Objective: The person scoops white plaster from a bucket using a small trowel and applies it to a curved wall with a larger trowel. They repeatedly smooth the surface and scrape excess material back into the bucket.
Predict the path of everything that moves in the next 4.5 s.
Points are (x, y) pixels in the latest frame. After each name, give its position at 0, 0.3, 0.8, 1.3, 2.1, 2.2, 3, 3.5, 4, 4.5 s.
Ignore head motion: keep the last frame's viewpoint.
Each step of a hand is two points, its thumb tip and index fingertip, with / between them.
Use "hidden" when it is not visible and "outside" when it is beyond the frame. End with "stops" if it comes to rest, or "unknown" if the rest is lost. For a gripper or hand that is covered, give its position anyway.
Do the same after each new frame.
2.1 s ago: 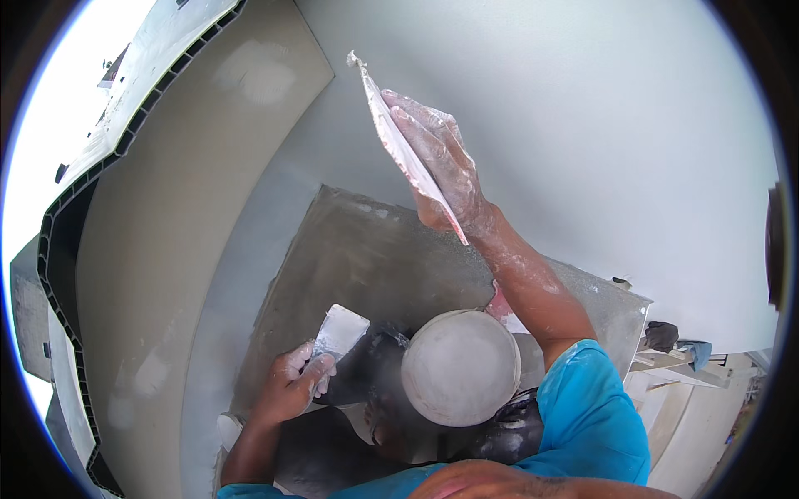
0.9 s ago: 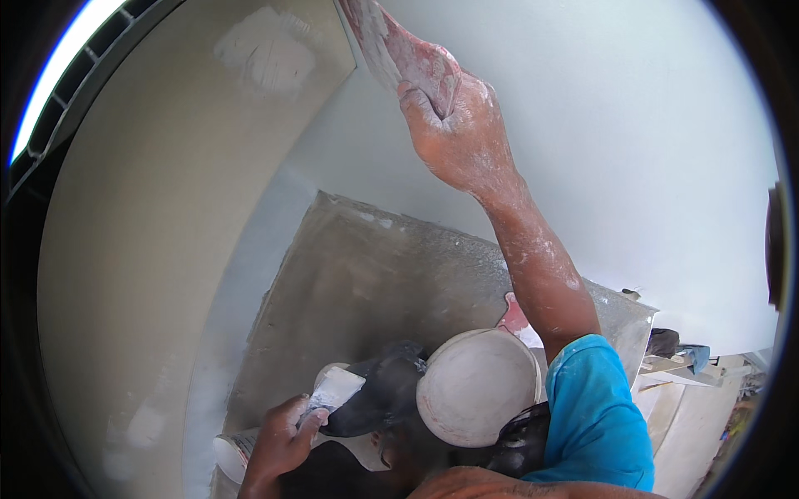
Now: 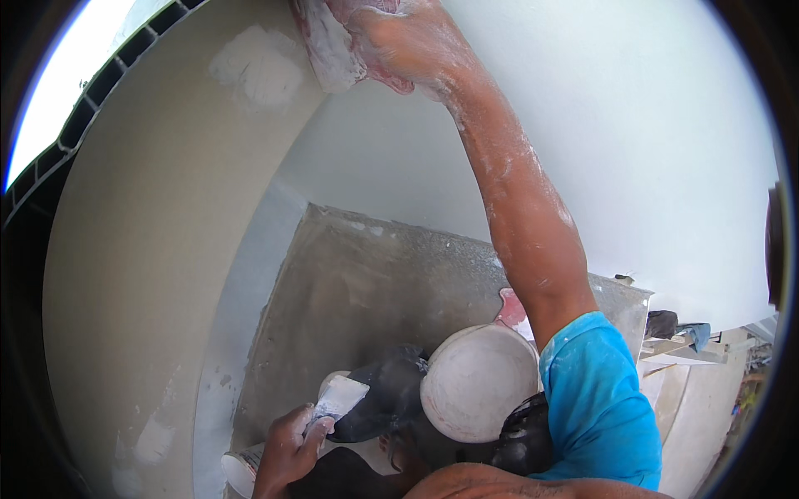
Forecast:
wide red plastic plaster spreader: (340, 37) (332, 15) (357, 50) (329, 30) (359, 40) (338, 12) (435, 211) (370, 253) (362, 307) (325, 299)
small metal putty knife: (328, 407) (330, 408) (327, 409) (334, 407) (332, 408) (337, 407) (322, 354) (347, 319) (462, 214) (459, 270)
left hand: (326, 422)/(324, 428) (328, 421)/(326, 428) (325, 424)/(324, 430) (332, 421)/(331, 426) (332, 419)/(331, 427) (336, 418)/(335, 427) (317, 346)/(338, 335) (340, 310)/(357, 291) (330, 325)/(315, 306) (293, 317)/(255, 289)
right hand: outside (334, 15)/outside outside/(370, 12) (330, 23)/outside outside outside (482, 195)/(465, 183) (424, 330)/(438, 281) (477, 256)/(475, 200) (487, 287)/(464, 255)

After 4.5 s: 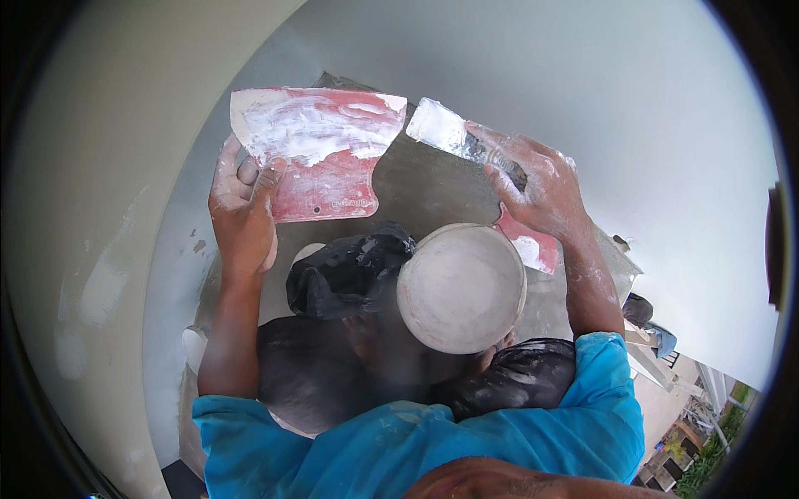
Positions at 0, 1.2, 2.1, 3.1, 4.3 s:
wide red plastic plaster spreader: (317, 150) (399, 235) (415, 242) (343, 177) (355, 249)
small metal putty knife: (468, 145) (418, 145) (417, 145) (434, 177) outside
left hand: (279, 161)/(244, 135) (352, 195)/(359, 162) (373, 204)/(389, 172) (305, 182)/(294, 153) (314, 256)/(316, 226)
right hand: (494, 170)/(476, 130) (454, 162)/(438, 148) (429, 163)/(421, 158) (431, 171)/(428, 185) outside

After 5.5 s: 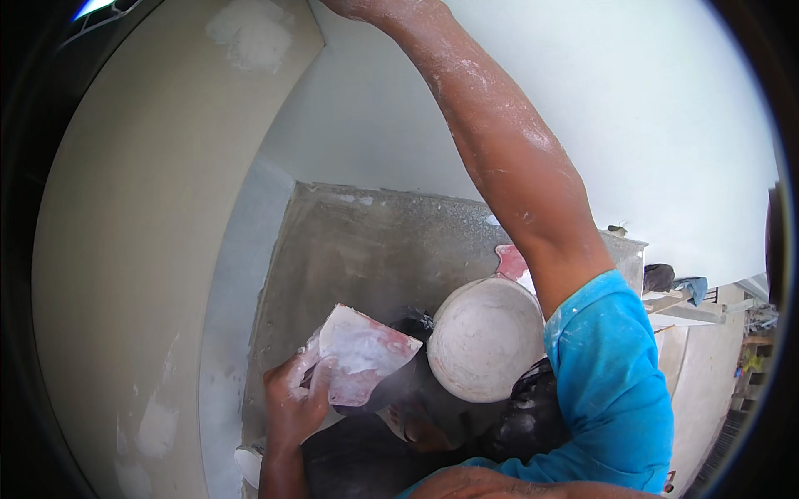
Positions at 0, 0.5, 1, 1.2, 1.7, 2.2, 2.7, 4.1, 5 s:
wide red plastic plaster spreader: (360, 354) (370, 347) (371, 344) (369, 344) (377, 339) (375, 341) (379, 340) (373, 328) (357, 307)
small metal putty knife: hidden hidden hidden hidden hidden (306, 32) hidden (381, 281) (410, 290)
left hand: (326, 363)/(324, 343) (339, 353)/(337, 339) (341, 350)/(339, 336) (340, 353)/(339, 338) (347, 348)/(348, 333) (347, 348)/(346, 335) (351, 348)/(350, 328) (325, 312)/(329, 295) (329, 312)/(322, 298)
right hand: outside outside outside outside outside (326, 60)/(321, 30) outside (404, 280)/(371, 285) (407, 290)/(407, 283)

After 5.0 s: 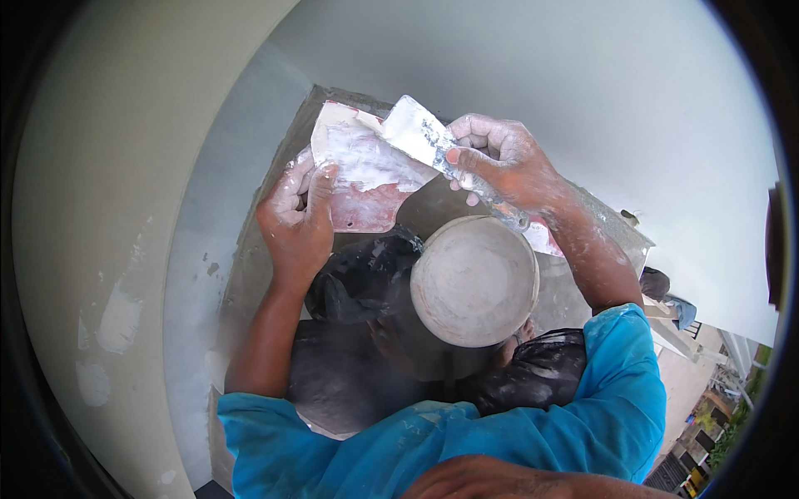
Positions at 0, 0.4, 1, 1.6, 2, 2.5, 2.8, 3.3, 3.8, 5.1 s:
wide red plastic plaster spreader: (367, 168) (384, 189) (365, 204) (367, 200) (368, 201) (374, 196) (374, 198) (377, 198) (376, 198) (381, 208)
small metal putty knife: (447, 156) (451, 98) outside outside outside outside outside outside outside outside
left hand: (328, 167)/(321, 151) (351, 183)/(348, 167) (318, 195)/(319, 179) (322, 191)/(323, 176) (325, 190)/(327, 175) (326, 187)/(329, 170) (329, 186)/(332, 171) (331, 189)/(333, 173) (329, 187)/(331, 172) (340, 184)/(343, 169)
right hand: (446, 149)/(442, 150) (454, 77)/(433, 81) outside outside outside outside unknown

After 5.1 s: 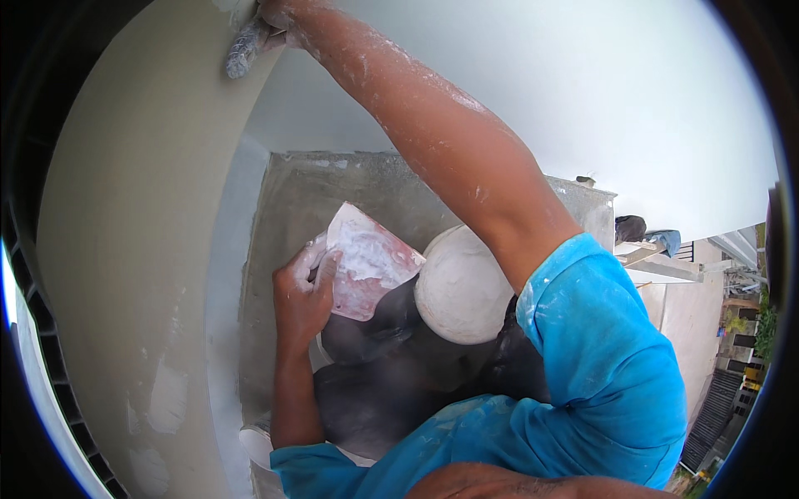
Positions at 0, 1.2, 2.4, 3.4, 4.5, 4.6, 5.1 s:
wide red plastic plaster spreader: (366, 261) (366, 254) (361, 252) (328, 213) (328, 238) (330, 237) (335, 236)
small metal putty knife: (252, 35) (323, 43) (403, 203) (400, 171) (266, 49) (264, 45) (305, 60)
left hand: (335, 253)/(333, 241) (330, 248)/(326, 237) (304, 238)/(306, 217) (306, 242)/(297, 234) (302, 252)/(296, 242) (304, 251)/(298, 240) (307, 246)/(302, 236)
right hand: (264, 16)/(270, 13) (325, 64)/(322, 37) (416, 209)/(383, 200) (400, 151)/(377, 147) (261, 28)/(273, 36) (256, 26)/(269, 26) (296, 41)/(307, 32)

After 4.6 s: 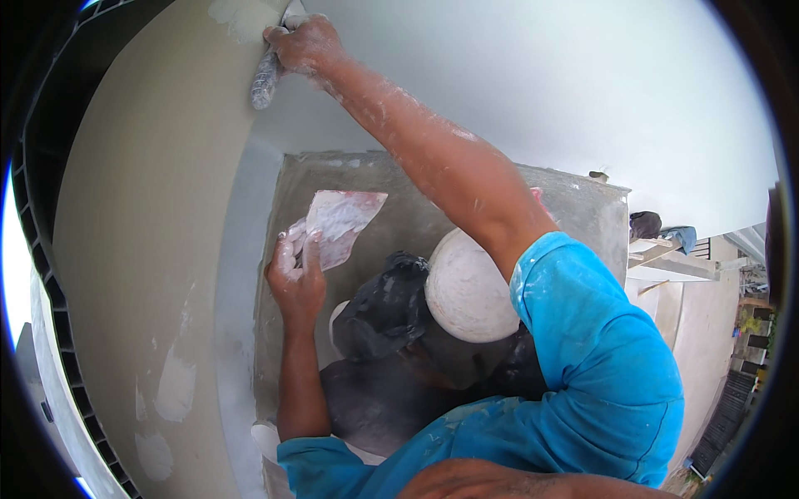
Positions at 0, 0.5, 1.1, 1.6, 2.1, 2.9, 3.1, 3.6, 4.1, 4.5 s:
wide red plastic plaster spreader: (338, 223) (343, 223) (344, 221) (339, 222) (344, 218) (323, 253) (326, 252) (334, 244) (355, 230) (360, 227)
small metal putty knife: (275, 52) (312, 65) (301, 35) (310, 17) (308, 44) (324, 27) (329, 23) (348, 55) (380, 177) (424, 144)
left hand: (314, 236)/(308, 227) (316, 232)/(312, 223) (315, 232)/(310, 224) (317, 228)/(313, 220) (318, 225)/(315, 218) (300, 243)/(297, 237) (305, 243)/(301, 236) (303, 237)/(299, 228) (290, 223)/(292, 205) (318, 226)/(310, 210)
right hand: (267, 36)/(278, 36) (303, 48)/(313, 40) outside (319, 12)/outside (318, 64)/(306, 41) (327, 3)/outside (336, 30)/(332, 5) (356, 69)/(340, 53) (384, 191)/(355, 182) (421, 141)/(414, 151)

